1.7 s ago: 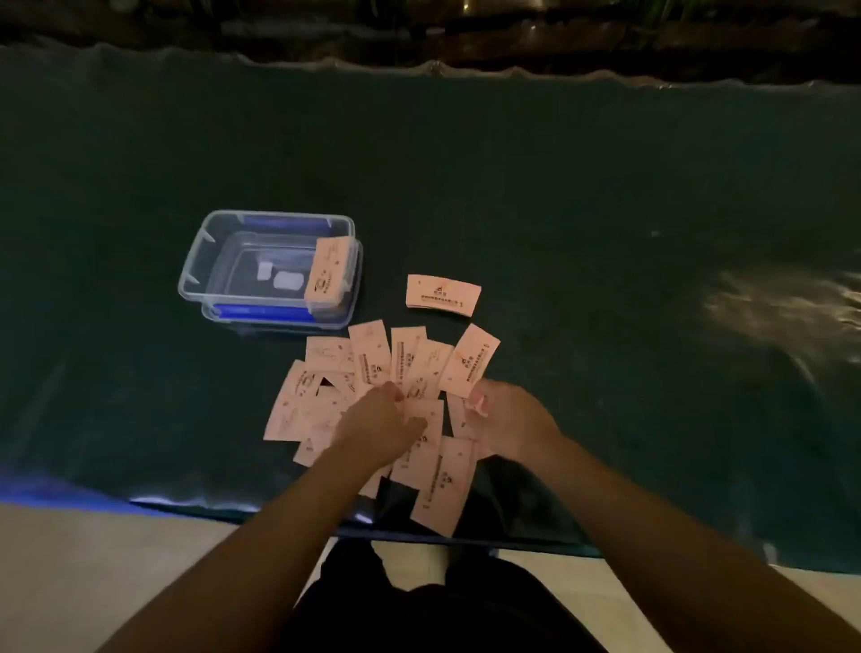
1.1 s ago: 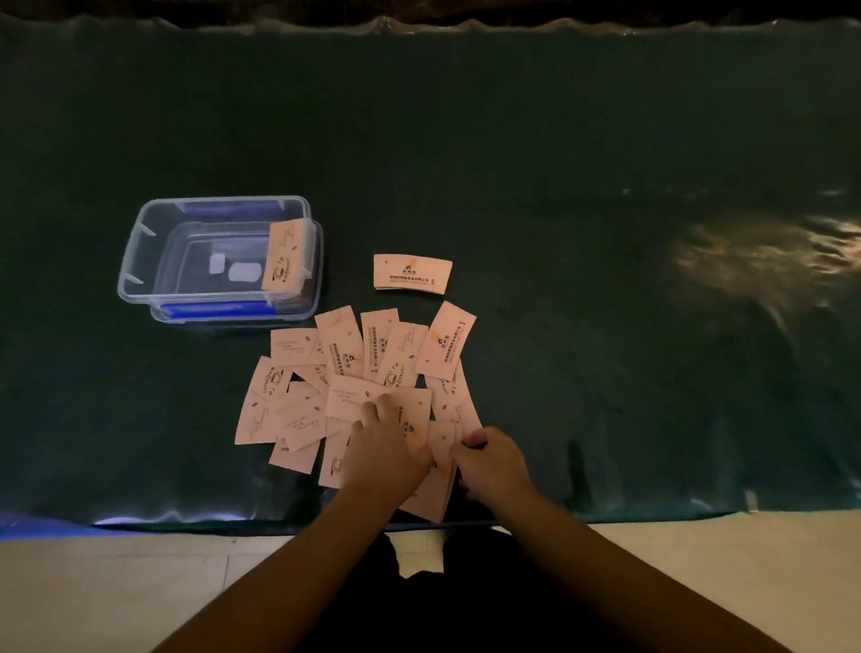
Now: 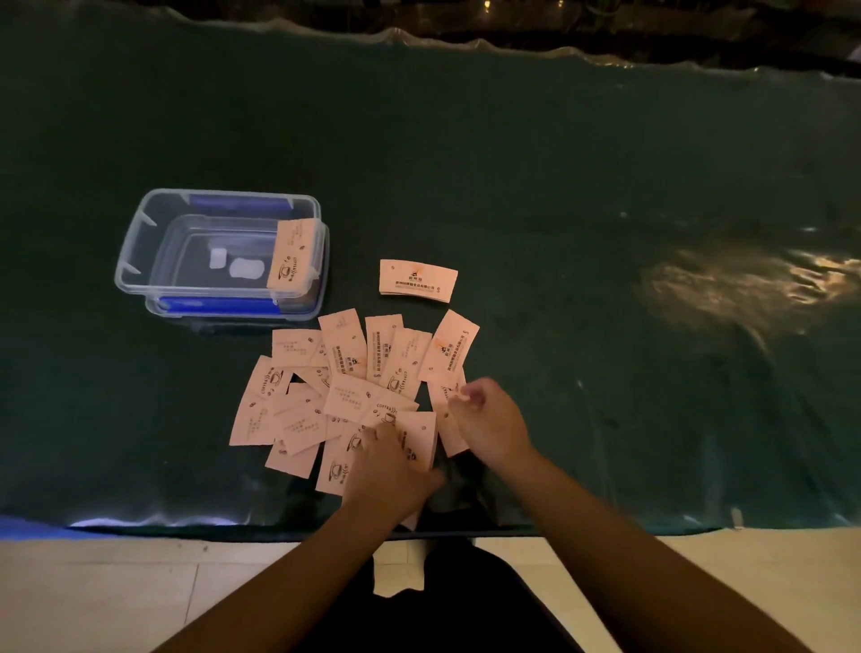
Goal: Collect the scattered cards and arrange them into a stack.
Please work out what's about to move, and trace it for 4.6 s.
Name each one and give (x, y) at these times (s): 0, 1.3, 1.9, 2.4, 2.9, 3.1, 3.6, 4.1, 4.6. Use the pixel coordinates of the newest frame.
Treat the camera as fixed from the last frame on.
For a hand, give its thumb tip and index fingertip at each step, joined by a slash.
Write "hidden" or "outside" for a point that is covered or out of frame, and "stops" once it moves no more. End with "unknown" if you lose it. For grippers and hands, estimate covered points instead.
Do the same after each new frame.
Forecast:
bunch of pink printed cards: (417, 442) (426, 424) (452, 409) (433, 376) (369, 377) (370, 384) (403, 380) (426, 359) (414, 356)
left hand: (440, 469)/(399, 433) (438, 445)/(395, 420) (474, 431)/(435, 405) (468, 449)/(424, 378) (404, 428)/(368, 410) (400, 434)/(380, 402) (404, 407)/(395, 388) (391, 372)/(374, 353) (413, 387)/(413, 367)
right hand: (453, 391)/(458, 385) (477, 403)/(437, 379) (467, 415)/(438, 411) (422, 395)/(420, 380) (380, 399)/(387, 371) (371, 413)/(379, 372) (397, 392)/(408, 381) (419, 346)/(424, 345) (406, 345)/(428, 337)

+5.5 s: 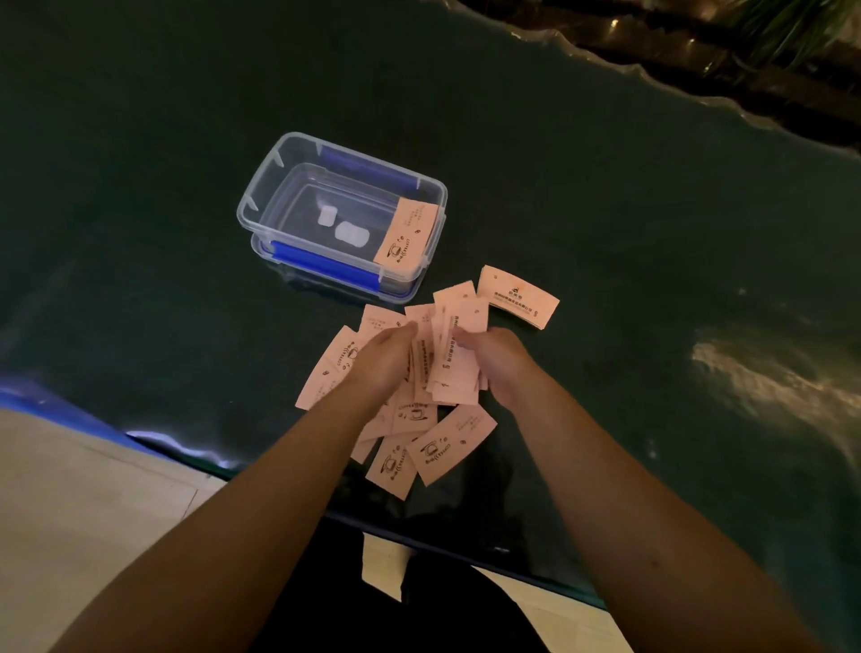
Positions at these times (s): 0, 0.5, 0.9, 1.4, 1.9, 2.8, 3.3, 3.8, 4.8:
bunch of pink printed cards: (457, 345) (457, 341) (506, 406) (480, 438) (479, 394) (417, 348) (429, 358) (431, 352) (410, 412)
left hand: (414, 323)/(419, 335) (436, 338)/(443, 337) (463, 413)/(463, 420) (461, 416)/(463, 414) (413, 406)/(414, 403) (424, 370)/(430, 356) (425, 382)/(427, 366) (424, 378)/(418, 362) (389, 430)/(391, 408)
right hand: (453, 333)/(460, 332) (458, 324)/(470, 314) (508, 393)/(504, 393) (465, 424)/(481, 425) (469, 380)/(477, 366) (410, 359)/(422, 325) (412, 363)/(429, 338) (407, 346)/(433, 329) (393, 416)/(397, 379)

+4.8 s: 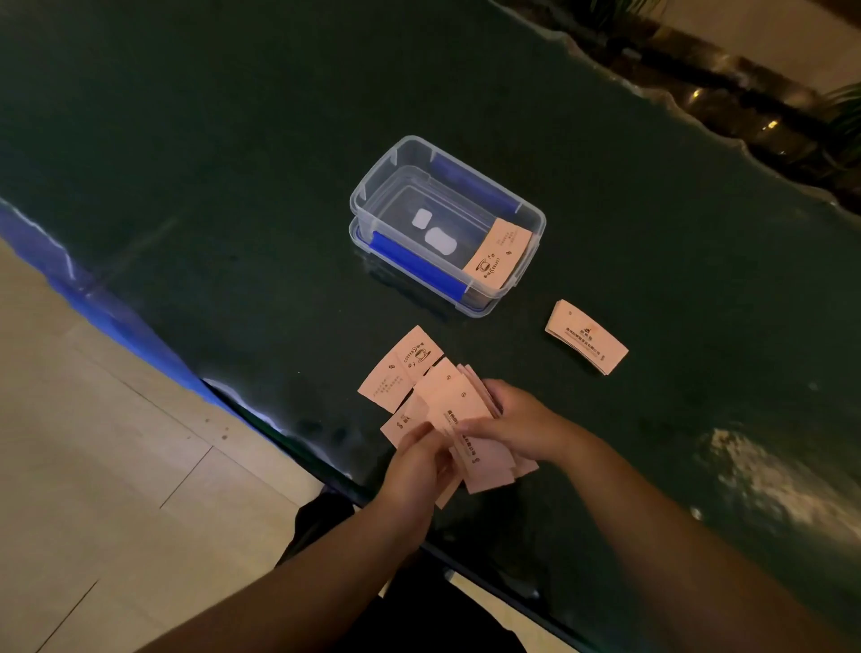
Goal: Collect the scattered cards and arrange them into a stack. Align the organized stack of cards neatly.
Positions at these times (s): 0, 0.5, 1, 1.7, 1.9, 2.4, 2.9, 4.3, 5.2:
bunch of pink printed cards: (468, 424) (517, 423) (489, 457) (494, 467) (477, 464) (498, 467) (464, 450) (461, 449) (466, 328)
pink card with cup drawing: (400, 368) (400, 368) (400, 368) (400, 368) (400, 368) (400, 368) (382, 359) (469, 445) hidden
left hand: (447, 437)/(450, 416) (434, 427)/(438, 408) (419, 398)/(378, 360) (420, 421)/(407, 389) (428, 438)/(420, 404) (429, 440)/(437, 417) (383, 391)/(344, 344) (463, 407)/(446, 407) (478, 300)/(489, 305)
right hand: (452, 424)/(458, 389) (517, 412)/(529, 388) (495, 445)/(495, 429) (500, 454)/(499, 438) (483, 452)/(490, 436) (505, 458)/(509, 442) (467, 429)/(476, 426) (459, 437)/(470, 412) (465, 305)/(494, 284)

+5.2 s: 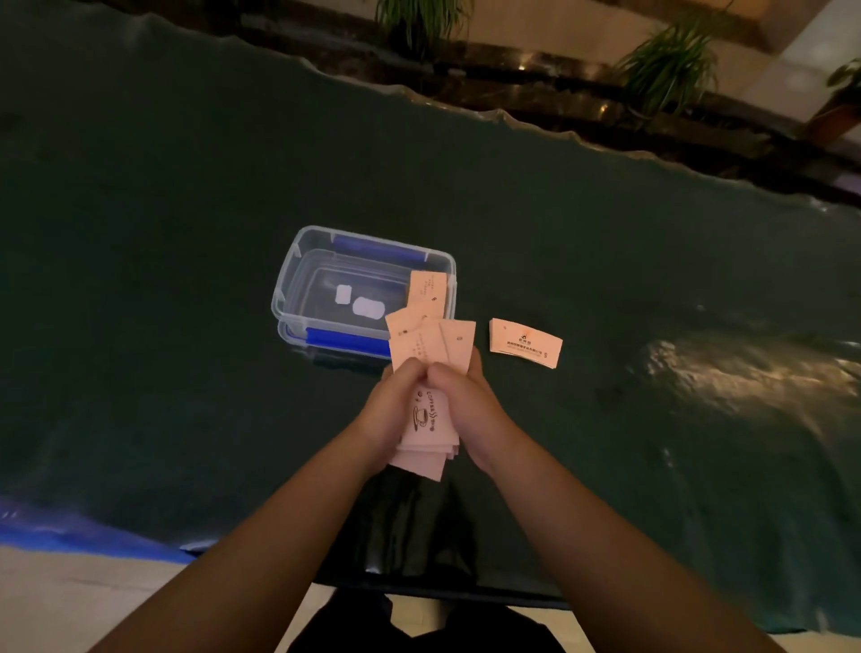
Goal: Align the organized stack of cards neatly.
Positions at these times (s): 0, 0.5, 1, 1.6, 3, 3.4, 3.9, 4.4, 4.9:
bunch of pink printed cards: (429, 390) (514, 324) (556, 321) (523, 333) (524, 368) (520, 375) (516, 370) stops
left hand: (430, 364)/(439, 360) (518, 321)/(506, 307) (552, 311)/(530, 316) (514, 317)/(484, 328) (544, 408)/(523, 342) (535, 413)/(512, 345) (533, 416)/(502, 333) (530, 403)/(513, 335) (524, 399)/(509, 340)
right hand: (422, 373)/(436, 340) (572, 331)/(548, 333) (582, 327)/(588, 324) (543, 327)/(550, 340) (522, 410)/(524, 356) (517, 418)/(525, 343) (520, 414)/(540, 329) (516, 409)/(544, 322) (512, 406)/(502, 337)

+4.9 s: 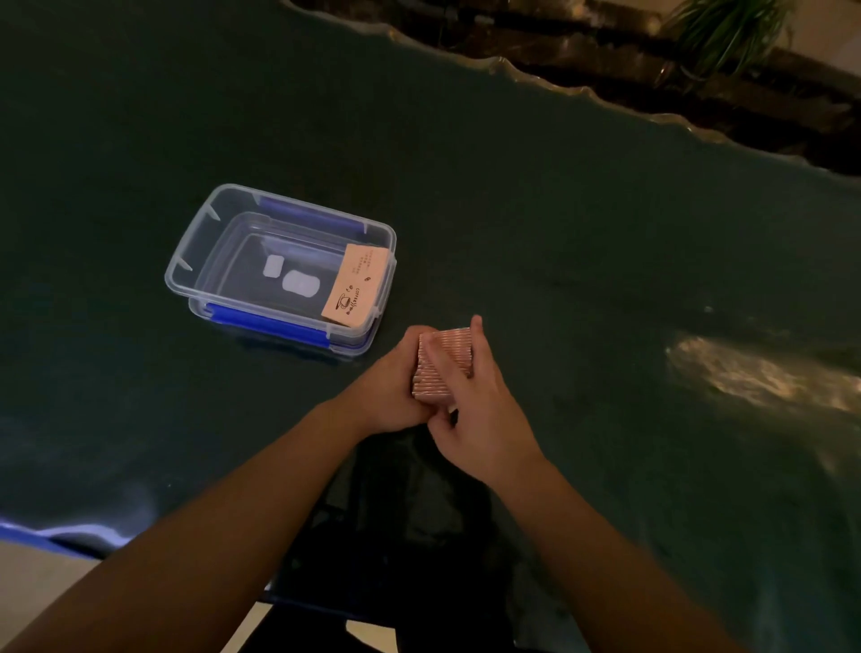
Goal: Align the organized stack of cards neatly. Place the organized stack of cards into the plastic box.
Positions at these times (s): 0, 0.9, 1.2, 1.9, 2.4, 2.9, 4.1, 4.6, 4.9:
bunch of pink printed cards: (443, 365) (437, 354) (455, 366) (451, 395) (454, 394) (454, 391) (414, 340) (300, 255) (253, 226)
left hand: (452, 407)/(447, 334) (442, 390)/(437, 346) (447, 406)/(432, 332) (432, 430)/(424, 351) (438, 430)/(422, 344) (442, 427)/(421, 347) (409, 345)/(396, 304) (275, 250)/(295, 230) (238, 220)/(254, 207)
right hand: (437, 413)/(422, 333) (433, 423)/(482, 354) (460, 430)/(502, 350) (463, 435)/(496, 359) (465, 430)/(499, 358) (461, 424)/(486, 363) (436, 385)/(443, 333) (296, 257)/(321, 227) (236, 214)/(277, 198)

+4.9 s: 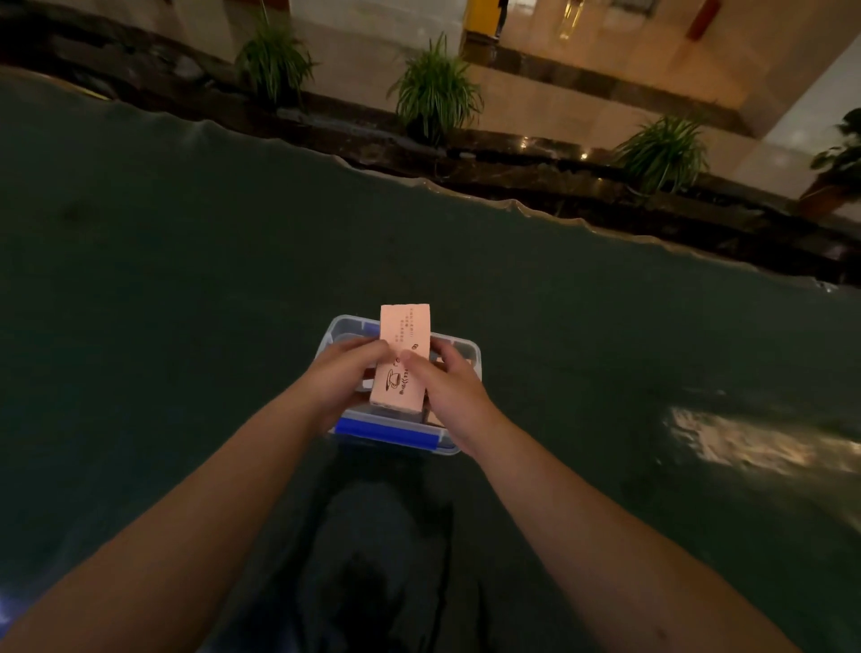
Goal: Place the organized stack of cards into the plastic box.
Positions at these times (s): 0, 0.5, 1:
bunch of pink printed cards: (401, 357) (398, 372) (405, 378)
left hand: (393, 353)/(394, 340) (395, 355)/(399, 358) (404, 363)/(407, 368)
right hand: (400, 351)/(414, 333) (398, 361)/(407, 360) (406, 370)/(404, 375)

